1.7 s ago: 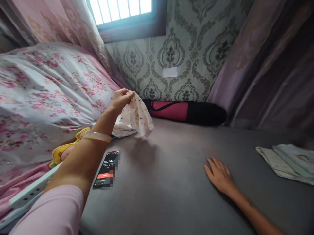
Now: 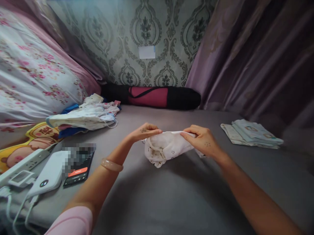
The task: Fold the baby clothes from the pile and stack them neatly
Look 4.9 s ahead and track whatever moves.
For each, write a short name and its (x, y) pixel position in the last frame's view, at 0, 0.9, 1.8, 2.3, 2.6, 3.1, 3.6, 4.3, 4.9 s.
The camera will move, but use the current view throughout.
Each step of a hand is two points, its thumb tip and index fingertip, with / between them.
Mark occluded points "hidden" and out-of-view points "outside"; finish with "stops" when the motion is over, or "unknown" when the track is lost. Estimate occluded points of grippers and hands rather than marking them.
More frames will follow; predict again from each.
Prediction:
white baby shirt with hippo print: (168, 146) (169, 147) (177, 138) (184, 128) (185, 133) (187, 129) (181, 126) (180, 126) (182, 132)
left hand: (162, 131)/(158, 138) (169, 128)/(168, 131) (158, 132)/(157, 134) (170, 105)/(164, 104) (173, 113)/(170, 114) (176, 110)/(170, 114) (177, 99)/(174, 103) (174, 103)/(173, 107) (178, 99)/(175, 100)
right hand: (182, 133)/(181, 135) (177, 132)/(175, 133) (190, 119)/(188, 121) (216, 103)/(209, 105) (214, 108)/(207, 111) (210, 114)/(202, 119) (204, 109)/(198, 112) (205, 105)/(201, 108) (210, 104)/(204, 107)

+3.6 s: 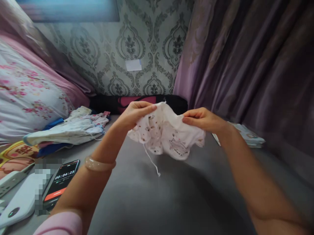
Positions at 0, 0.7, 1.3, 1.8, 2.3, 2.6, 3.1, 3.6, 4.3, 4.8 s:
white baby shirt with hippo print: (165, 133) (166, 133) (167, 138) (169, 126) (170, 169) (165, 173) (165, 163) (165, 158) stops
left hand: (155, 109)/(154, 112) (155, 112)/(155, 115) (156, 108)/(155, 109) (151, 105)/(151, 102) (144, 126)/(144, 126) (152, 142)/(151, 144) (154, 136)/(154, 137) (156, 134)/(156, 134) (156, 131)/(154, 133) (127, 147)/(126, 149)
right hand: (181, 116)/(178, 118) (184, 111)/(182, 114) (187, 110)/(184, 113) (195, 109)/(192, 105) (195, 128)/(190, 129) (179, 143)/(178, 144) (176, 139)/(178, 140) (175, 134)/(174, 135) (175, 133)/(174, 133) (161, 135)/(157, 134)

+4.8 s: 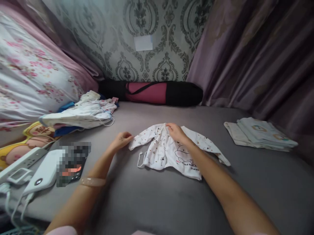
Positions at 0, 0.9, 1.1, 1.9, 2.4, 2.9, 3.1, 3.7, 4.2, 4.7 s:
left hand: (134, 136)/(133, 138) (130, 130)/(125, 131) (128, 126)/(126, 128) (123, 127)/(124, 124) (152, 133)/(148, 127) (134, 133)/(130, 128) (134, 133)/(131, 130) (181, 132)/(184, 132) (195, 133)/(198, 133) (196, 131)/(196, 132)
right hand: (169, 127)/(165, 125) (153, 131)/(155, 125) (153, 131)/(155, 125) unknown

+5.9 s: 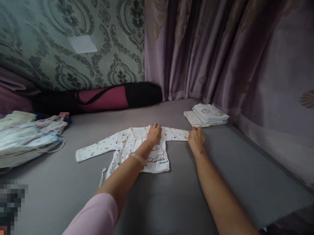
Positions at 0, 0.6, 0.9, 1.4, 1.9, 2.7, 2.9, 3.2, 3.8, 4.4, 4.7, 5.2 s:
left hand: (161, 129)/(161, 130) (164, 134)/(160, 127) (157, 129)/(155, 125) (103, 171)/(101, 171) (107, 176)/(111, 174) (132, 169)/(131, 166) (128, 168)/(127, 167) (127, 161)/(129, 162) (148, 185)/(149, 179) (130, 137)/(136, 135) (131, 138)/(136, 139) (131, 135)/(134, 133)
right hand: (193, 131)/(193, 130) (170, 136)/(171, 130) (181, 134)/(183, 129) (168, 171)/(166, 162) (166, 166)/(164, 165) (137, 168)/(138, 167) (141, 164)/(142, 165) (144, 154)/(142, 157) (140, 159)/(136, 161) (139, 135)/(137, 135) (141, 139)/(139, 138) (141, 134)/(139, 133)

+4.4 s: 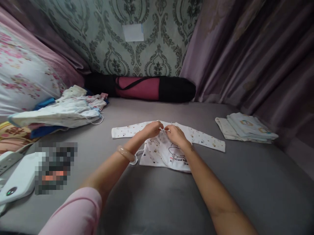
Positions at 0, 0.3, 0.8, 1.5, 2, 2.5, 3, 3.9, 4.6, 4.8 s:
left hand: (158, 130)/(164, 129) (159, 131)/(162, 133) (160, 128)/(162, 127) (161, 131)/(164, 125) (162, 127)/(165, 128) (177, 126)/(175, 126) (176, 126)/(175, 125) (142, 166)/(142, 161) (137, 169)/(141, 167) (137, 172)/(142, 168)
right hand: (168, 130)/(165, 129) (168, 134)/(166, 133) (171, 130)/(168, 128) (168, 132)/(167, 130) (166, 136)/(162, 132) (172, 145)/(172, 136) (166, 195)/(157, 181) (151, 150)/(147, 141) (144, 152)/(148, 138) (144, 153)/(147, 137)

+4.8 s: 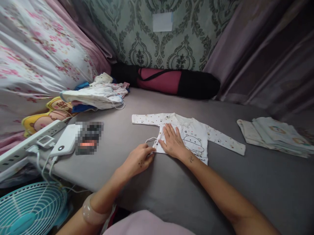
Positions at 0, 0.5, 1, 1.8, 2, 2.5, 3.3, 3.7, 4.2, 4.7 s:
left hand: (153, 155)/(157, 153) (142, 140)/(143, 141) (146, 122)/(145, 122) (179, 149)/(180, 150) (176, 151)/(178, 152) (177, 149)/(175, 152) (187, 139)/(186, 131) (185, 145)/(185, 135) (162, 144)/(165, 140) (161, 147)/(163, 150)
right hand: (160, 140)/(163, 127) (160, 142)/(161, 130) (158, 143)/(161, 131) (189, 158)/(187, 159) (192, 163)/(190, 163) (193, 160)/(190, 164) (188, 159)/(185, 146) (190, 183)/(183, 166) (180, 117)/(179, 123) (174, 114)/(175, 116)

